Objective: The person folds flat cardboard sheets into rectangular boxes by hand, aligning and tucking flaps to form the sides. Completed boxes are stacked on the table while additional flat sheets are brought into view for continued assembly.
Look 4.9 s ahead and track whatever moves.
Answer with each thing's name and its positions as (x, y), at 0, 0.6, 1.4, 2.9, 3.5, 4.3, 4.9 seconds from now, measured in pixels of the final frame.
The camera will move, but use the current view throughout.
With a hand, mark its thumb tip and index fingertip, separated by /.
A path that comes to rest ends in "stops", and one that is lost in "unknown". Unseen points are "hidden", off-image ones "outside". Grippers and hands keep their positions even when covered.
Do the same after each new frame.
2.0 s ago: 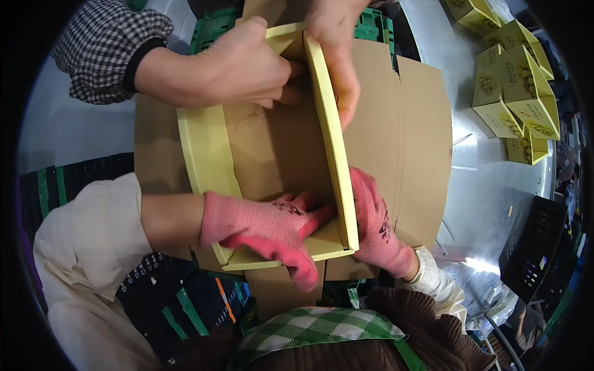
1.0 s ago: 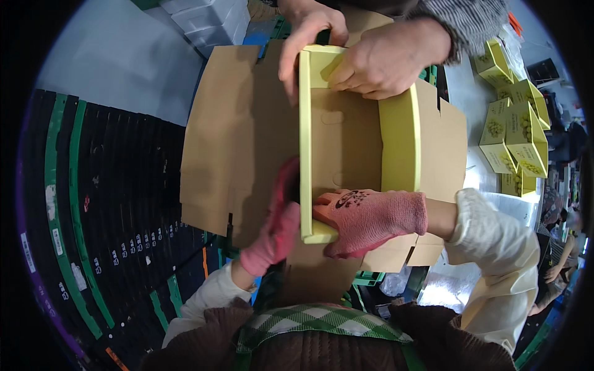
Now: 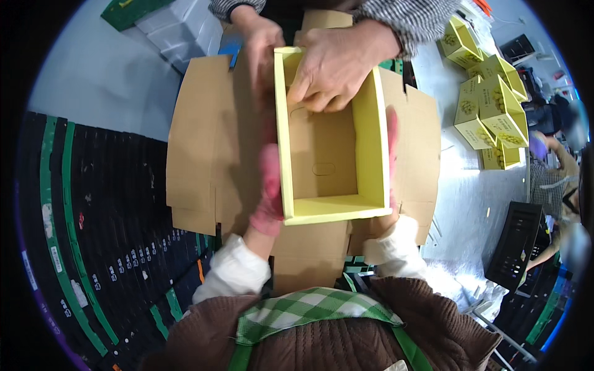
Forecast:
yellow cardboard box: (329, 137) (328, 102) (328, 102) hidden hidden hidden hidden
yellow cardboard box: (265, 148) (308, 187) (318, 157) (334, 171) (326, 154) (328, 148) (335, 141)
left hand: (258, 149)/(253, 121) (187, 170)/(167, 163) (269, 194)/(259, 183) (273, 235)/(292, 205) (323, 216)/(319, 160) (328, 203)/(306, 194) (306, 191)/(291, 162)
right hand: (433, 142)/(443, 122) (430, 192)/(439, 192) (404, 218)/(410, 207) (371, 239)/(365, 215) (337, 194)/(343, 178) (357, 277)/(336, 273) (377, 166)/(388, 140)

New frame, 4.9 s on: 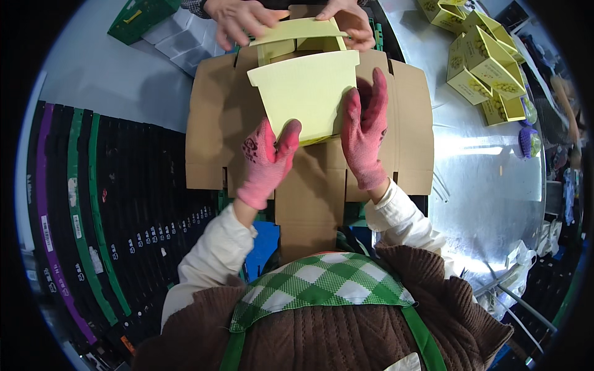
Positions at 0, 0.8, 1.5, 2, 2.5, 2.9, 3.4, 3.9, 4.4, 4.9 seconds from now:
yellow cardboard box: (306, 83) (299, 87) (303, 95) (295, 81) (295, 93) (293, 87) (299, 86) stops
yellow cardboard box: (314, 158) (314, 158) (314, 158) (314, 158) (314, 158) (314, 158) (314, 158) (312, 157) (317, 124) (313, 125)
left hand: (291, 133)/(275, 110) (317, 169)/(313, 160) (326, 155)/(337, 159) (295, 144)/(294, 123) (270, 131)/(263, 107) (250, 121)/(254, 104) (239, 109)/(234, 98) (207, 138)/(194, 139) (265, 164)/(250, 142) (259, 150)/(231, 132)
right hand: (349, 99)/(355, 77) (329, 157)/(324, 139) (332, 156)/(347, 110) (333, 112)/(326, 60) (310, 182)/(292, 172) (306, 160)/(292, 137) (365, 95)/(373, 81) (424, 158)/(430, 158) (382, 161)/(394, 138) (381, 157)/(394, 147)

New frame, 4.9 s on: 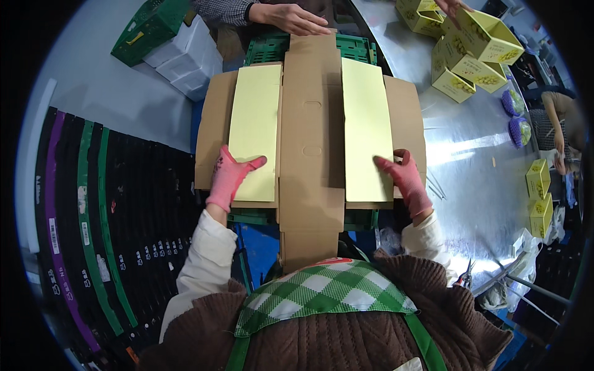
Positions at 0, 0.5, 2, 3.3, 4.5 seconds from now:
yellow cardboard box: (312, 132) (312, 124) (304, 106) (290, 120) (300, 114)
left hand: (264, 159)/(238, 144) (286, 208)/(294, 168) (295, 151)/(294, 135) (313, 204)/(319, 174) (300, 206)/(321, 200)
right hand: (375, 158)/(387, 149) (365, 155)/(349, 141) (329, 144)/(326, 122) (322, 186)/(319, 171) (320, 186)/(317, 141)

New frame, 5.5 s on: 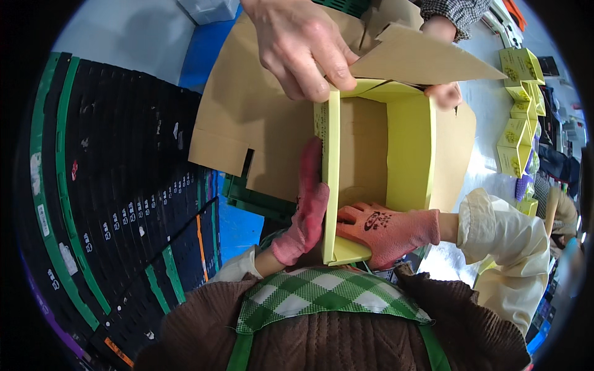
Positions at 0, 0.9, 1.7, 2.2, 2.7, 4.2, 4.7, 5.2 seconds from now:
yellow cardboard box: (371, 167) (428, 75) (428, 75) (428, 75) (428, 75) (428, 75) (428, 75) hidden
yellow cardboard box: (288, 121) (288, 121) (288, 121) (367, 132) (379, 143) (395, 144) (380, 134) (415, 142)
left hand: (325, 182)/(317, 139) (268, 179)/(282, 145) (283, 121)/(241, 86) (239, 105)/(201, 90) (232, 109)/(197, 89) (274, 127)/(264, 98) (293, 139)/(258, 109) (370, 196)/(379, 164)
right hand: (370, 262)/(333, 226) (372, 234)/(378, 202) (459, 157)/(459, 145) (443, 182)/(445, 183) (451, 189)/(465, 188) (463, 177)/(455, 151) (422, 187)/(432, 177) (409, 166)/(414, 144)

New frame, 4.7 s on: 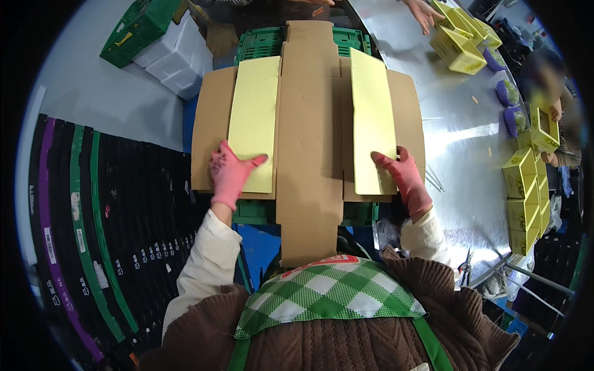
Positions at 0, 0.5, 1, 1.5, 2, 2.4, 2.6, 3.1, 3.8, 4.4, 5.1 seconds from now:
yellow cardboard box: (311, 125) (312, 111) (300, 114) (298, 111) (300, 111) (297, 105) (295, 105) (297, 116) (304, 101) (288, 95) (269, 112)
left hand: (258, 157)/(229, 145) (305, 166)/(305, 141) (280, 174)/(270, 152) (306, 163)/(290, 133) (301, 160)/(289, 133) (290, 137)/(268, 116) (296, 139)/(288, 123) (314, 193)/(316, 157) (319, 182)/(322, 171) (280, 178)/(271, 160) (259, 169)/(261, 140)
right hand: (375, 154)/(390, 145) (330, 133)/(325, 115) (353, 172)/(353, 153) (350, 164)/(336, 132) (343, 189)/(338, 156) (338, 111)/(352, 84) (332, 148)/(319, 115) (331, 173)/(322, 145) (329, 160)/(339, 119) (323, 194)/(300, 158) (306, 192)/(279, 185)

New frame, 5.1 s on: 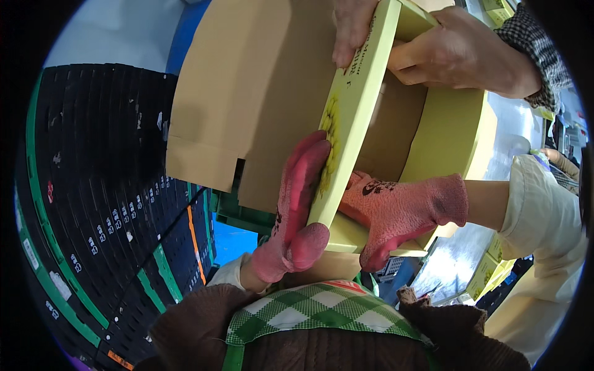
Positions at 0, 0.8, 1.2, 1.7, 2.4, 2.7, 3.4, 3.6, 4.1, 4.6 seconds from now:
yellow cardboard box: (394, 134) (374, 110) (359, 138) (373, 128) (391, 106) (387, 86) (443, 32) stops
left hand: (327, 230)/(323, 137) (305, 194)/(310, 130) (258, 224)/(260, 171) (259, 221)/(267, 175) (305, 189)/(306, 142) (307, 180)/(306, 132) (301, 175)/(304, 126) (297, 170)/(304, 125) (208, 93)/(149, 66) (223, 89)/(186, 77)
right hand: (370, 262)/(318, 206) (372, 243)/(377, 195) (394, 253)/(389, 240) (399, 257)/(392, 245) (409, 245)/(425, 208) (379, 214)/(383, 155) (416, 259)/(438, 234) (408, 256)/(426, 232) (458, 197)/(475, 196) (455, 198)/(455, 194)

